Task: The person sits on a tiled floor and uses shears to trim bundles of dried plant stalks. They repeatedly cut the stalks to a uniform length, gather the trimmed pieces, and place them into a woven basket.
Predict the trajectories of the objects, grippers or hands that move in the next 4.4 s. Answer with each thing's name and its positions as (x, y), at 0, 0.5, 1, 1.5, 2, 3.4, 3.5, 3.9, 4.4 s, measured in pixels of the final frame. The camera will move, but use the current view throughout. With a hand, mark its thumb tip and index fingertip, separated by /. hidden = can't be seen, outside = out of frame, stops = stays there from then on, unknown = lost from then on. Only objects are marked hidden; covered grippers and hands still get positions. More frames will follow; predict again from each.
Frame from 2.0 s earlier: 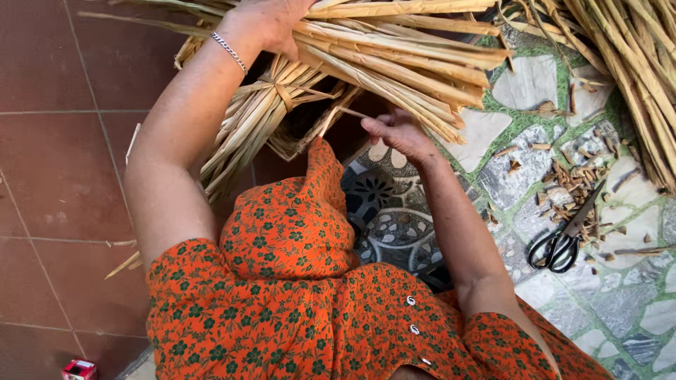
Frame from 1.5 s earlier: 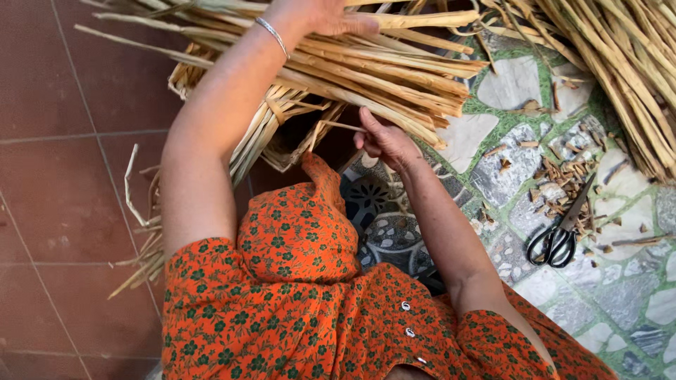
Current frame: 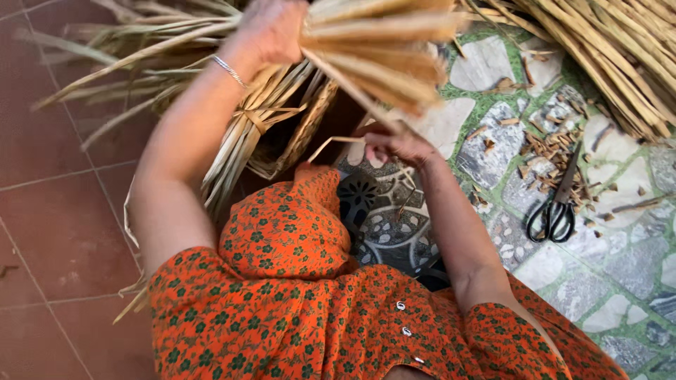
bundle of trimmed dried stalks: (280, 44) (346, 43) (370, 70) (320, 49) (328, 93) (334, 100) (334, 98) (328, 101) (319, 106)
thin dried tying strip: (349, 139) (406, 95) (395, 111) (375, 90) (382, 71) (391, 90) (387, 92) (387, 94) (384, 101)
left hand: (293, 47)/(298, 28) (363, 53)/(352, 25) (384, 95)/(400, 62) (353, 53)/(349, 20) (360, 113)/(378, 66) (375, 92)/(381, 82) (375, 92)/(383, 82) (380, 95)/(383, 89) (373, 99)/(365, 97)
right hand: (366, 136)/(357, 135) (418, 54)/(416, 49) (420, 56)/(410, 43) (375, 89)/(373, 73) (386, 87)/(391, 82) (388, 97)/(398, 92) (389, 99)/(395, 91) (390, 96)/(389, 101) (392, 104)/(392, 99)

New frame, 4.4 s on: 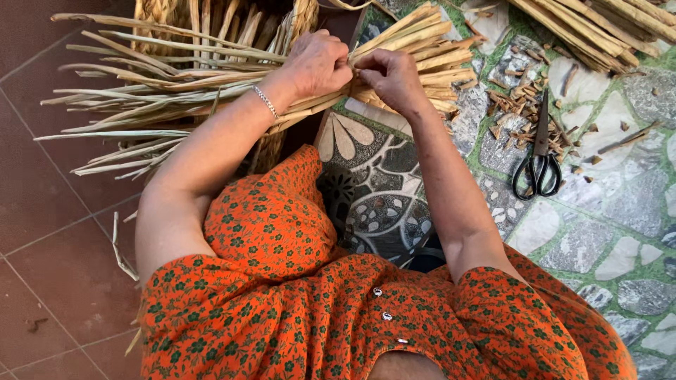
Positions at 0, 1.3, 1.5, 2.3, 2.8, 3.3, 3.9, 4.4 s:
bundle of trimmed dried stalks: (285, 90) (280, 83) (276, 85) (287, 85) (287, 83) (287, 81) (285, 83) (271, 76)
thin dried tying strip: (353, 70) (345, 65) (343, 60) (355, 53) (351, 59) (349, 62) (340, 66) (335, 60)
left hand: (340, 70)/(333, 70) (333, 40)/(336, 31) (336, 45)/(349, 41) (346, 59)/(349, 32) (344, 52)/(344, 42) (337, 55)/(331, 55) (321, 53)/(308, 43) (308, 108)/(320, 28)
right hand: (361, 71)/(360, 66) (366, 75)/(368, 69) (370, 70)/(361, 61) (363, 43)/(368, 36) (359, 56)/(357, 64) (361, 54)/(360, 43) (364, 60)/(365, 52) outside

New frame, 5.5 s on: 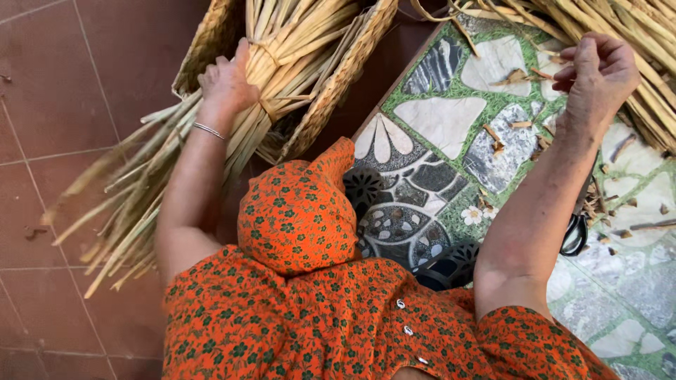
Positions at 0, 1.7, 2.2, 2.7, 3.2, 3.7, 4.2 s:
bundle of trimmed dried stalks: (222, 100) outside stops
thin dried tying strip: (264, 51) outside stops
black shears: (577, 216) (577, 216) (577, 216) (545, 187) (531, 186) (553, 201) (577, 215)
large bunch of untrimmed dried stalks: (628, 42) outside outside (522, 118) (563, 126) stops
single dried stalk: hidden hidden hidden hidden (579, 13) (515, 69) (458, 141)
left hand: (256, 93)/(245, 37) outside outside (410, 128)/(441, 73) (547, 26)/outside (547, 95)/(533, 93) (485, 149)/(477, 151)
right hand: (587, 41)/(585, 41) (521, 169)/(524, 168) (510, 155)/(514, 150) (500, 192)/(514, 189) (502, 208)/(520, 198) (519, 206)/(531, 196) (551, 219)/(534, 204)

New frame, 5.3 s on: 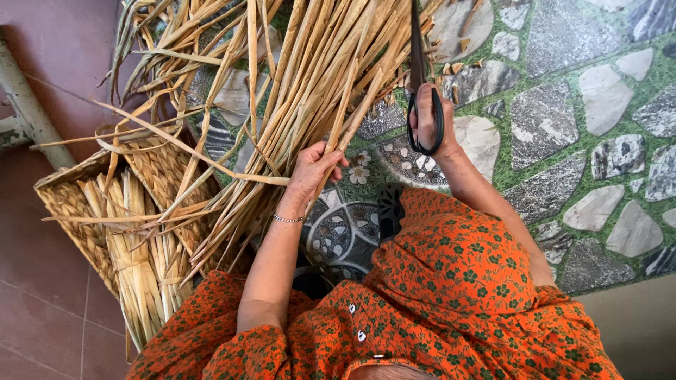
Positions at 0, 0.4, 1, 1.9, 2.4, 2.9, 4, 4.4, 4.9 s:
black shears: (420, 82) (420, 86) (420, 87) (482, 90) (452, 93) (446, 95) (460, 91) (457, 90) (459, 84)
single dried stalk: (306, 177) (311, 177) (317, 178) (345, 177) stops
single dried stalk: hidden hidden hidden hidden (354, 116) (356, 132) (365, 139) stops
single dried stalk: hidden hidden hidden hidden hidden hidden (362, 97) (364, 124) (366, 126)
left hand: (338, 150)/(342, 149) (337, 144)/(331, 132) (345, 155)/(341, 146) (369, 161)/(369, 146) (362, 120)/(357, 106) (366, 132)/(364, 129) (367, 97)/(362, 98) (373, 122)/(370, 118) (371, 128)/(372, 122)
right hand: (425, 89)/(414, 101) (433, 93)/(421, 76) (423, 97)/(424, 81) (479, 100)/(466, 84) (455, 99)/(440, 99) (448, 99)/(433, 97) (466, 97)/(446, 98) (463, 93)/(444, 108) (461, 92)/(450, 83)

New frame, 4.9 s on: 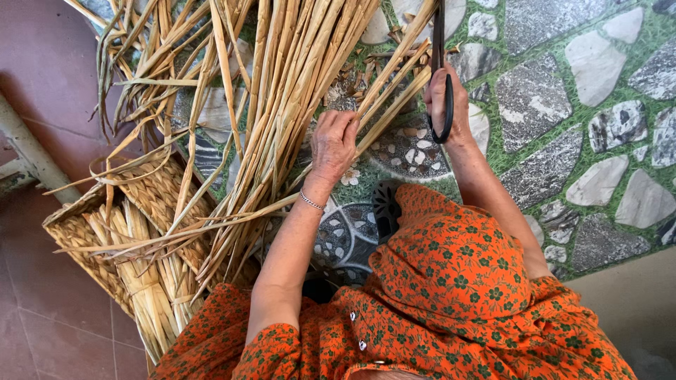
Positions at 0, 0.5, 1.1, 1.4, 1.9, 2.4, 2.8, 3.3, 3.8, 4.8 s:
black shears: (438, 65) (440, 69) (425, 77) (415, 88) (415, 84) (413, 85) (443, 73) (432, 76) (445, 61) (452, 64)
single dried stalk: hidden hidden (321, 87) (330, 96) (347, 112) (351, 116) (352, 119) hidden hidden hidden
single dried stalk: hidden hidden hidden hidden hidden hidden hidden (329, 92) (335, 124) (338, 127)
left hand: (356, 123)/(356, 117) (361, 124)/(359, 121) (319, 82)/(320, 80) (335, 91)/(329, 88) (354, 112)/(352, 107) (358, 114)/(356, 112) (354, 114)/(350, 114) (331, 93)/(330, 96) (338, 128)/(337, 122) (342, 134)/(341, 130)
right hand: (441, 74)/(433, 65) (443, 72)/(426, 77) (426, 86)/(415, 81) (416, 96)/(407, 87) (416, 93)/(416, 77) (413, 93)/(403, 94) (446, 80)/(427, 79) (436, 82)/(421, 100) (462, 65)/(435, 54) (463, 67)/(438, 74)

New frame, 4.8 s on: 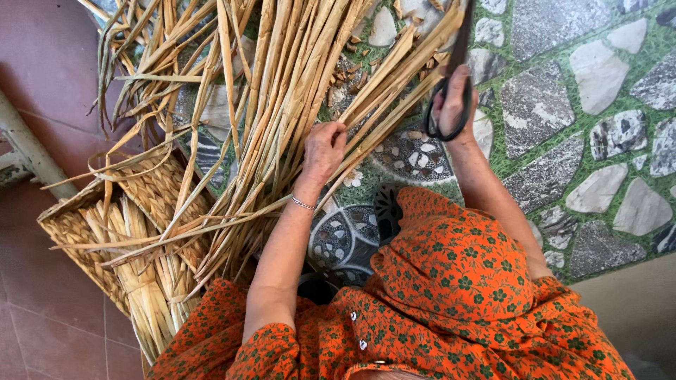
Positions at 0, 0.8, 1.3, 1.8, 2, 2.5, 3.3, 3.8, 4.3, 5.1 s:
black shears: (456, 65) (436, 73) (431, 72) (438, 59) (440, 58) (463, 55) (417, 81) (428, 70) (430, 71) (411, 81)
single dried stalk: hidden (318, 88) (332, 115) (337, 126) (337, 127) (339, 129) hidden hidden hidden hidden
single dried stalk: hidden hidden hidden hidden hidden hidden (306, 87) (332, 116) (337, 121) hidden
left hand: (344, 134)/(343, 130) (326, 93)/(318, 86) (333, 113)/(335, 115) (340, 133)/(339, 126) (341, 133)/(341, 128) (343, 133)/(343, 129) (309, 85)/(308, 81) (335, 116)/(332, 109) (338, 120)/(338, 115) (307, 82)/(298, 77)
right hand: (468, 68)/(441, 75) (441, 76)/(427, 92) (440, 74)/(422, 75) (445, 61)/(430, 77) (445, 60)/(432, 78) (465, 60)/(444, 62) (426, 82)/(410, 104) (436, 73)/(420, 65) (432, 77)/(417, 78) (417, 85)/(402, 89)

